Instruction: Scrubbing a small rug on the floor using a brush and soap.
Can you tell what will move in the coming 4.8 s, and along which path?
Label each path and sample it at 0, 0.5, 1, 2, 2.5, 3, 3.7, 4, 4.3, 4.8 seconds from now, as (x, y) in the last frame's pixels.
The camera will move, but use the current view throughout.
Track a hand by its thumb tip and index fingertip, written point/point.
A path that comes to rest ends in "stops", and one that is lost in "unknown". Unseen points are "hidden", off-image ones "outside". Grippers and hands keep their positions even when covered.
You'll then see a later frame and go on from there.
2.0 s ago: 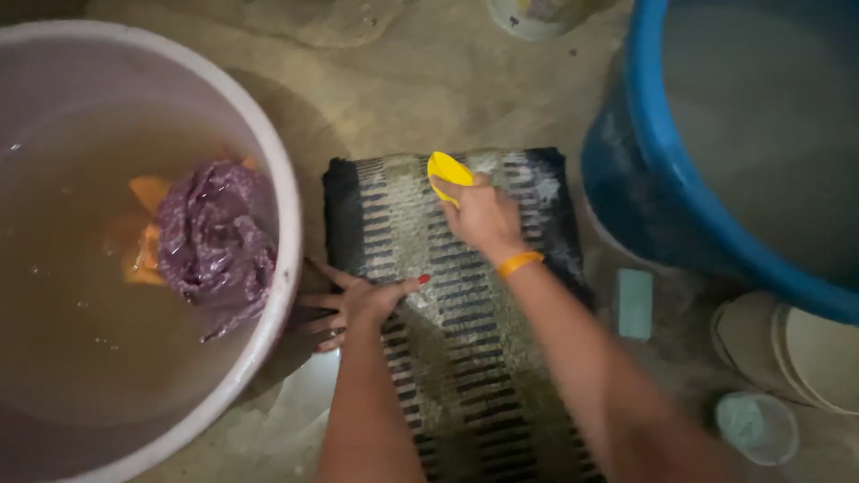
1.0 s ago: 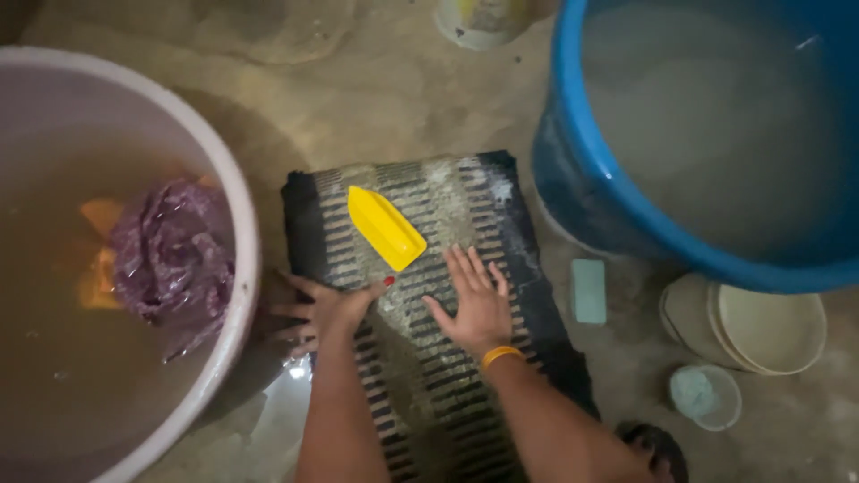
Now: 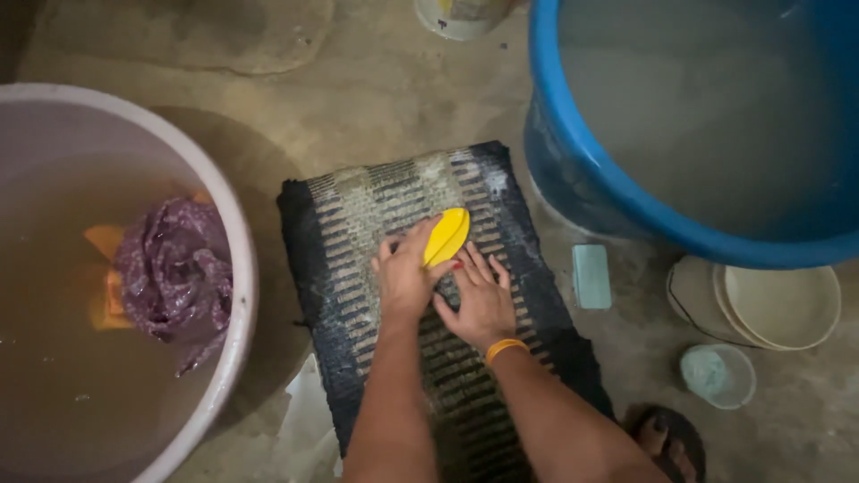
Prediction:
yellow scrub brush: (444, 239) (412, 215) (412, 219) (336, 211) (438, 226) (460, 208) (494, 216) (448, 187) (513, 213) (494, 193)
left hand: (454, 266)/(437, 218) (425, 240)/(399, 190) (432, 243)/(411, 195) (365, 234)/(330, 205) (446, 252)/(428, 203) (458, 234)/(443, 197) (485, 242)/(481, 190) (453, 215)/(450, 172) (505, 239)/(506, 192) (487, 222)/(489, 171)
right hand: (439, 297)/(455, 261) (437, 294)/(467, 242) (436, 293)/(468, 239) (437, 293)/(467, 241) (440, 295)/(468, 242) (439, 294)/(467, 242) (435, 297)/(471, 239) (436, 293)/(468, 239) (442, 299)/(462, 254) (445, 295)/(466, 244)

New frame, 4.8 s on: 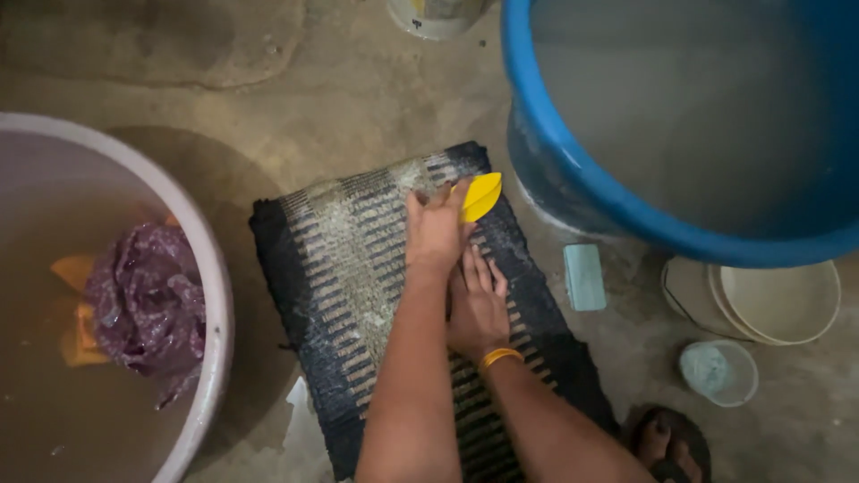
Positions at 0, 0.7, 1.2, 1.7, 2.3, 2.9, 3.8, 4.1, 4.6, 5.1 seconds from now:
yellow scrub brush: (476, 199) (449, 224) (428, 218) (496, 224) (438, 202) (429, 200) (444, 180) (446, 176) (444, 183) (334, 185)
left hand: (471, 228)/(469, 177) (448, 251)/(441, 203) (437, 246)/(418, 197) (481, 244)/(506, 204) (433, 230)/(447, 183) (420, 228)/(437, 185) (446, 214)/(439, 170) (449, 203)/(438, 173) (453, 210)/(456, 179) (359, 209)/(345, 182)
right hand: (432, 307)/(450, 252) (424, 309)/(453, 252) (428, 314)/(455, 253) (457, 316)/(451, 295) (463, 312)/(450, 287) (460, 308)/(446, 284) (455, 303)/(465, 250) (455, 302)/(470, 249) (452, 303)/(466, 252) (455, 300)/(462, 247)

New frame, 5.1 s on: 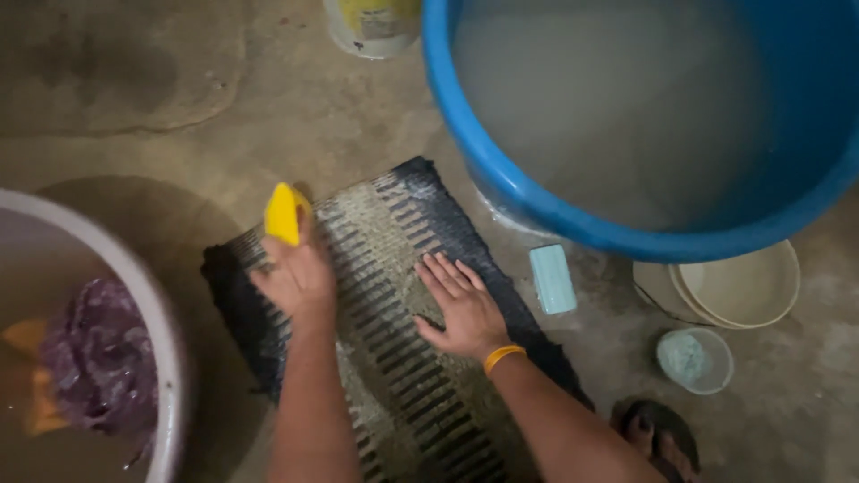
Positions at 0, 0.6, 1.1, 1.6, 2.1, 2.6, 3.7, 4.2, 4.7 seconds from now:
yellow scrub brush: (286, 217) (355, 238) (406, 280) (356, 260) (297, 264) (359, 259) (412, 297) (400, 312) (450, 217)
left hand: (314, 239)/(298, 213) (375, 269)/(379, 246) (418, 299)/(390, 256) (369, 272)/(331, 241) (317, 274)/(272, 259) (369, 274)/(350, 249) (382, 314)/(347, 289) (370, 312)/(336, 288) (390, 306)/(340, 292)
right hand: (419, 318)/(419, 264) (422, 321)/(423, 266) (424, 322)/(427, 268) (427, 321)/(427, 267) (427, 323)/(427, 268) (425, 324)/(429, 268) (424, 323)/(440, 275) (403, 344)/(397, 288) (446, 240)/(449, 191)

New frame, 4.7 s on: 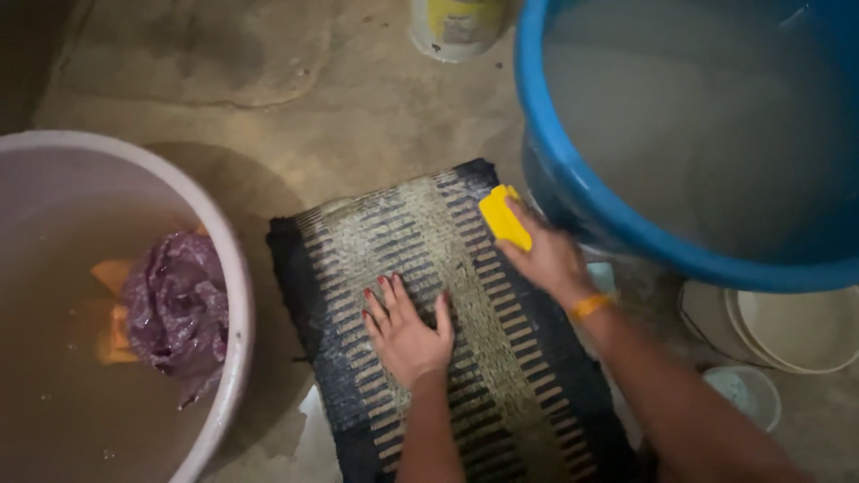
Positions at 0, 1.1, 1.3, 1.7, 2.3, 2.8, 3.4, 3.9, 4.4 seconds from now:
yellow scrub brush: (507, 220) (476, 194) (398, 264) (447, 192) (451, 198) (442, 214) (449, 200) (415, 246) (431, 256)
left hand: (433, 299)/(388, 277) (418, 314)/(375, 285) (418, 313)/(374, 289) (411, 303)/(372, 286) stops
right hand: (499, 242)/(511, 194) (469, 220)/(478, 174) (403, 289)/(389, 238) (441, 221)/(446, 168) (449, 229)/(456, 173) (440, 242)/(437, 193) (446, 229)/(445, 183) (424, 276)/(411, 229) (431, 289)/(435, 244)

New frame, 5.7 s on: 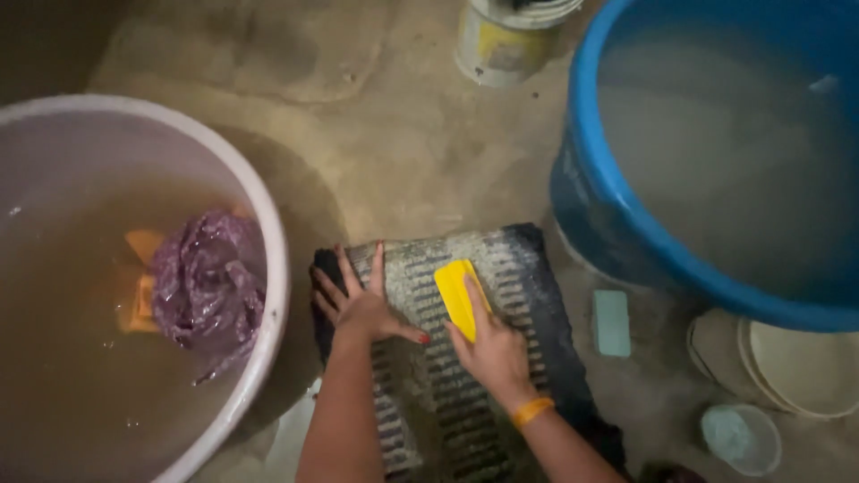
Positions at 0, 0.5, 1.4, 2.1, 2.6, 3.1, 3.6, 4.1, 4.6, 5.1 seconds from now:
yellow scrub brush: (463, 299) (465, 254) (509, 249) (456, 264) (434, 266) (416, 279) (482, 264) (474, 264) (414, 286) (516, 257)
right hand: (451, 325)/(472, 278) (454, 283)/(460, 239) (497, 272)/(506, 228) (449, 289)/(453, 245) (428, 294)/(431, 250) (420, 304)/(428, 259) (475, 287)/(484, 244) (469, 289)/(481, 247) (411, 318)/(408, 274) (499, 278)/(520, 236)

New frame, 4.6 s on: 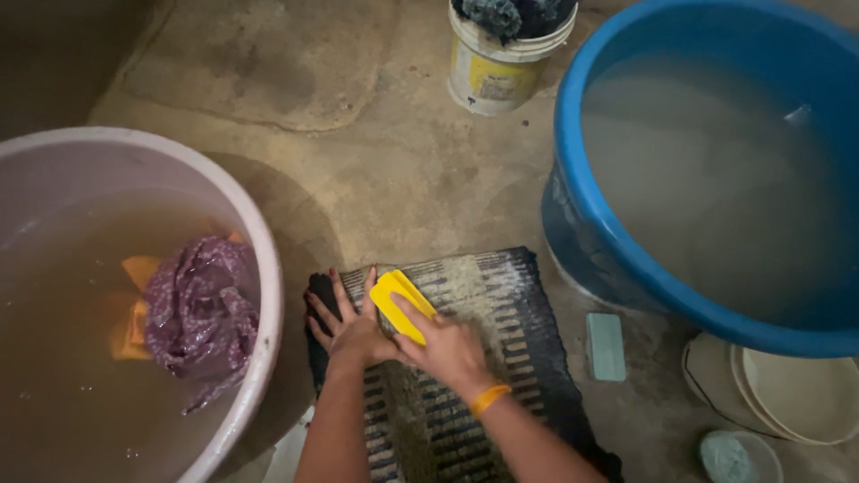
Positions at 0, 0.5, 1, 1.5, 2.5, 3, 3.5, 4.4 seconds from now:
yellow scrub brush: (404, 306) (504, 278) (464, 284) (419, 301) (493, 265) (419, 289) (468, 263) (432, 299)
right hand: (400, 338)/(397, 294) (487, 298)/(508, 257) (455, 309)/(466, 268) (415, 328)/(415, 285) (477, 291)/(497, 249) (414, 314)/(422, 270) (458, 286)/(484, 245) (486, 382)/(498, 335)

